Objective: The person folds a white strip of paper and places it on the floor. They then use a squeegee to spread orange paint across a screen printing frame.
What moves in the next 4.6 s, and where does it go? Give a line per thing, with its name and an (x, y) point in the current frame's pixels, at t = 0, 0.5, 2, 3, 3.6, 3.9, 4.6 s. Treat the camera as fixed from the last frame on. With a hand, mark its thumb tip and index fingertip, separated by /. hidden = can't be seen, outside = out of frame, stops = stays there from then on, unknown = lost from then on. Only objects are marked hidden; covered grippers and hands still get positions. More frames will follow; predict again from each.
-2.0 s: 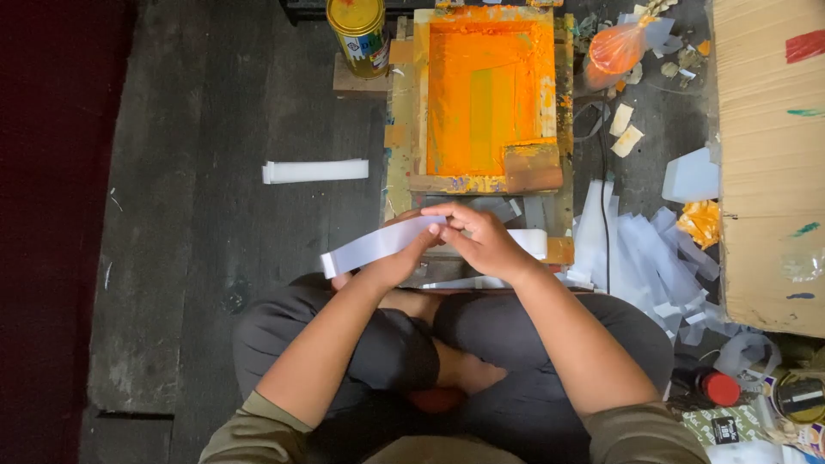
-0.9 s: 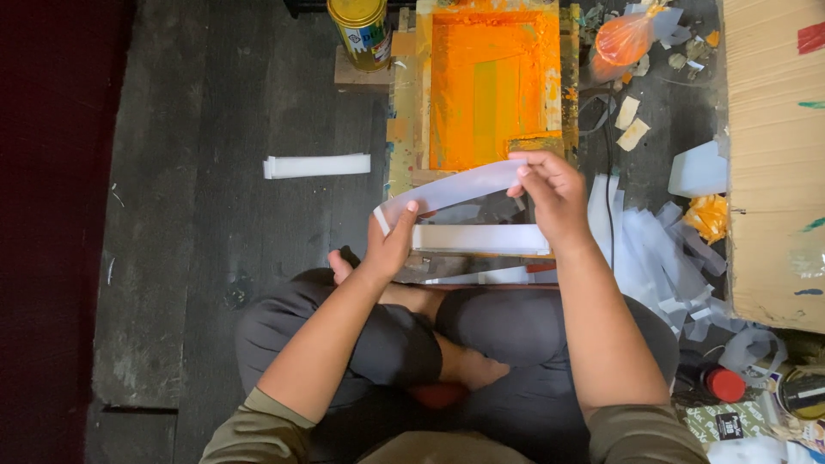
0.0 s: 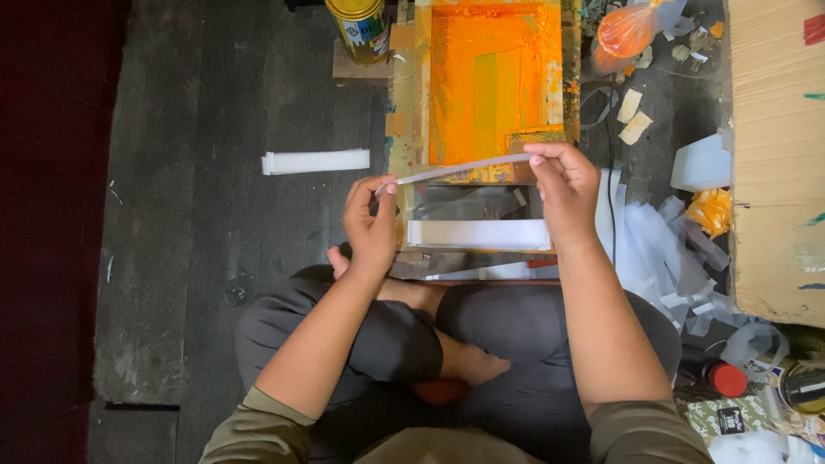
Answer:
translucent white strip with folded end: (460, 168) (461, 171) (507, 209) (487, 204) (448, 184) (437, 178) (425, 172)
left hand: (390, 187)/(394, 180) (383, 190)/(397, 184) (421, 208)/(431, 191) (430, 202)/(423, 190) (390, 180)/(381, 173) (377, 175)/(367, 174) (359, 174)/(383, 157)
right hand: (534, 159)/(525, 148) (535, 161)/(532, 154) (458, 211)/(447, 186) (465, 199)/(452, 183) (485, 184)/(476, 166) (496, 177)/(487, 159) (502, 175)/(483, 156)

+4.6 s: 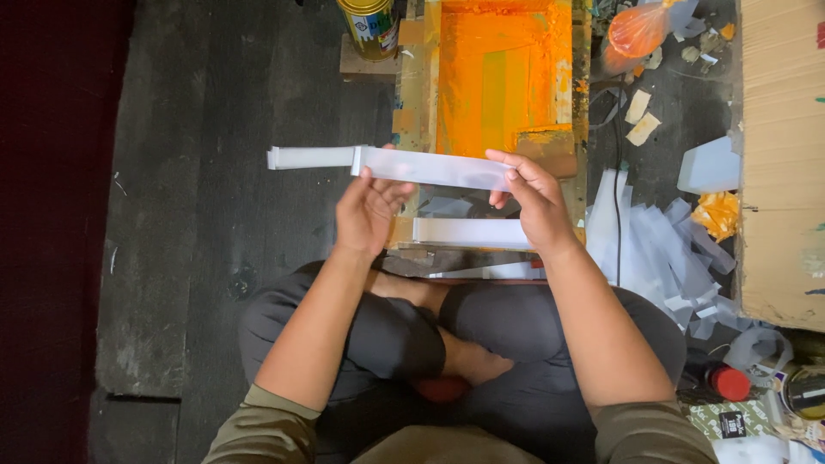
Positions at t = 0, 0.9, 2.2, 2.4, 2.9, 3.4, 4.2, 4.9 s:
translucent white strip with folded end: (433, 169) (398, 213) (444, 190) (451, 186) (457, 182) (459, 181) (464, 184) (467, 185)
left hand: (367, 169)/(391, 153) (446, 220)/(445, 210) (387, 195)/(385, 191) (385, 189)/(384, 186) (388, 190)/(387, 184) (388, 192)/(386, 186) (385, 184)/(392, 182) (398, 194)/(391, 179)
right hand: (511, 173)/(491, 154) (446, 228)/(431, 195) (514, 207)/(510, 191) (519, 200)/(517, 186) (536, 187)/(532, 175) (539, 184)/(538, 170) (553, 183)/(543, 178) (533, 189)/(541, 177)

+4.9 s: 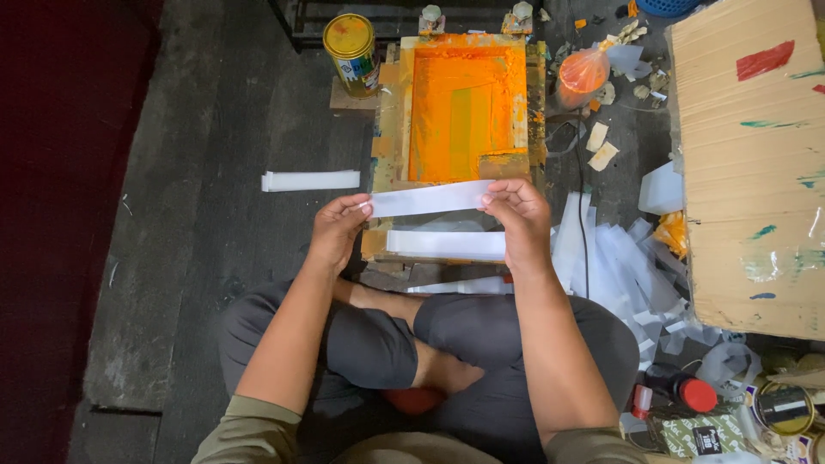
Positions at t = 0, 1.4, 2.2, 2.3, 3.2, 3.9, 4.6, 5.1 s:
translucent white strip with folded end: (429, 198) (447, 210) (475, 222) (474, 222) (460, 223) (422, 221) (394, 214) (395, 206)
left hand: (371, 209)/(366, 196) (380, 216)/(377, 202) (407, 243)/(416, 219) (406, 242)/(417, 219) (381, 208)/(393, 210) (342, 193)/(359, 208) (312, 195)/(330, 212) (318, 192)/(332, 204)
right hand: (482, 199)/(491, 189) (446, 222)/(447, 185) (427, 234)/(420, 209) (427, 233)/(420, 211) (431, 231)/(423, 207) (432, 230)/(425, 206) (441, 222)/(433, 198) (457, 207)/(444, 192)

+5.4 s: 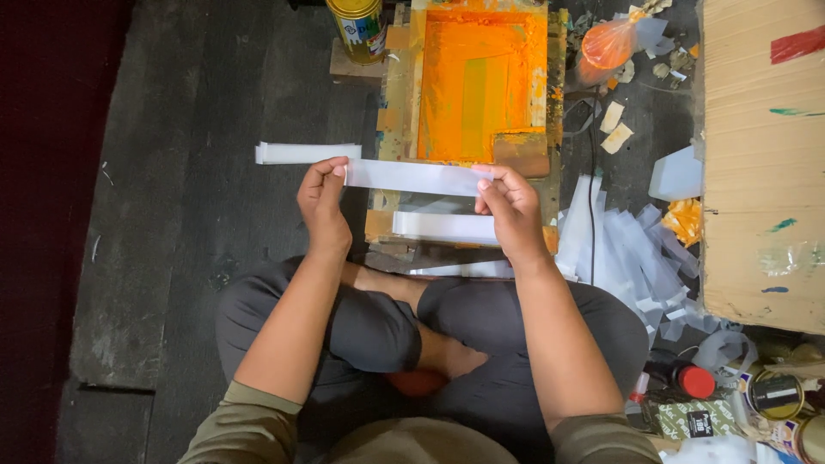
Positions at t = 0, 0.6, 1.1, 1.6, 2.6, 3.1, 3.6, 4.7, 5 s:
translucent white strip with folded end: (418, 178) (415, 175) (409, 176) (392, 182) (371, 204) (385, 202) (389, 203) (284, 123) (285, 138)
left hand: (340, 165)/(344, 159) (338, 169)/(324, 141) (323, 168)/(349, 144) (351, 177)/(369, 156) (411, 215)/(404, 200) (378, 186)/(369, 180) (329, 175)/(333, 175) (255, 150)/(253, 140) (252, 152)/(252, 143)
right hand: (483, 183)/(475, 167) (485, 181)/(477, 169) (480, 184)/(472, 171) (470, 194)/(458, 178) (425, 238)/(408, 200) (451, 223)/(437, 192) (455, 214)/(452, 200) (333, 127)/(326, 105) (332, 138)/(328, 126)

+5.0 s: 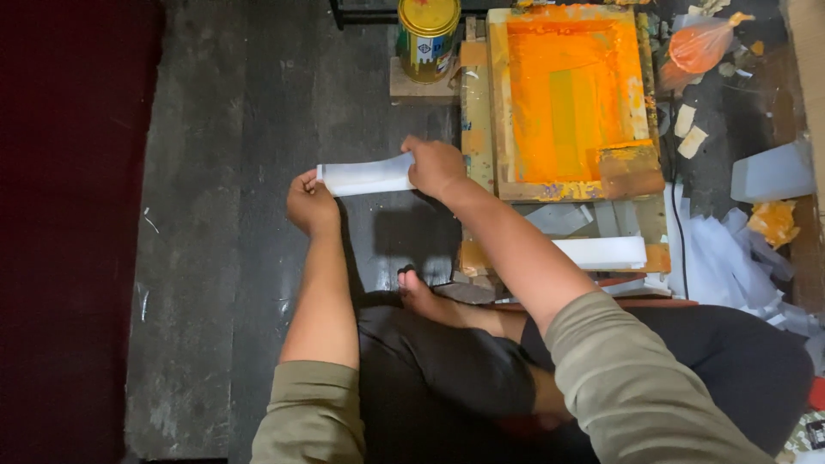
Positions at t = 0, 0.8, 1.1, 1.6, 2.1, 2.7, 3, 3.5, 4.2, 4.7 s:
left hand: (317, 186)/(317, 178) (326, 191)/(324, 183) (325, 192)/(323, 183) (328, 192)/(322, 183) (329, 191)/(319, 179) (332, 189)/(317, 180) (331, 184)/(304, 173) (334, 169)/(301, 148) (537, 271)/(540, 224) (537, 277)/(539, 225)
right hand: (415, 167)/(407, 154) (419, 181)/(416, 171) (419, 178)/(420, 175) (418, 179)/(417, 171) (421, 183)/(417, 169) (419, 181)/(412, 168) (416, 178)/(411, 162) (409, 161)/(398, 139) (642, 247)/(642, 213) (600, 273)/(591, 237)

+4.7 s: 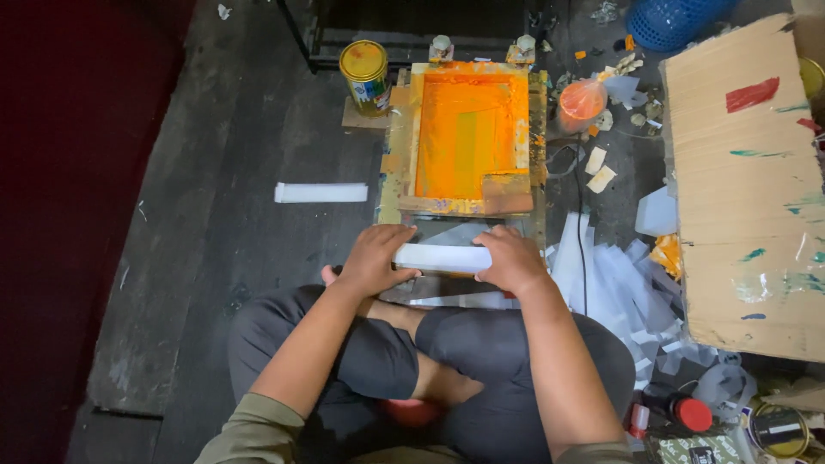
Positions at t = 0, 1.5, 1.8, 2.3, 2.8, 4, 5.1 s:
translucent white strip with folded end: (443, 256) (443, 256) (443, 256) (443, 256) (443, 256) (445, 250) (435, 218)
left hand: (416, 273)/(417, 228) (416, 270)/(416, 246) (416, 268)/(417, 246) (415, 266)/(416, 242) (417, 267)/(416, 241) (420, 262)/(417, 237) (391, 222)/(385, 202)
right hand: (478, 277)/(475, 247) (483, 272)/(477, 252) (483, 272)/(479, 253) (483, 269)/(478, 248) (484, 270)/(479, 247) (478, 269)/(475, 245) (470, 234)/(469, 209)

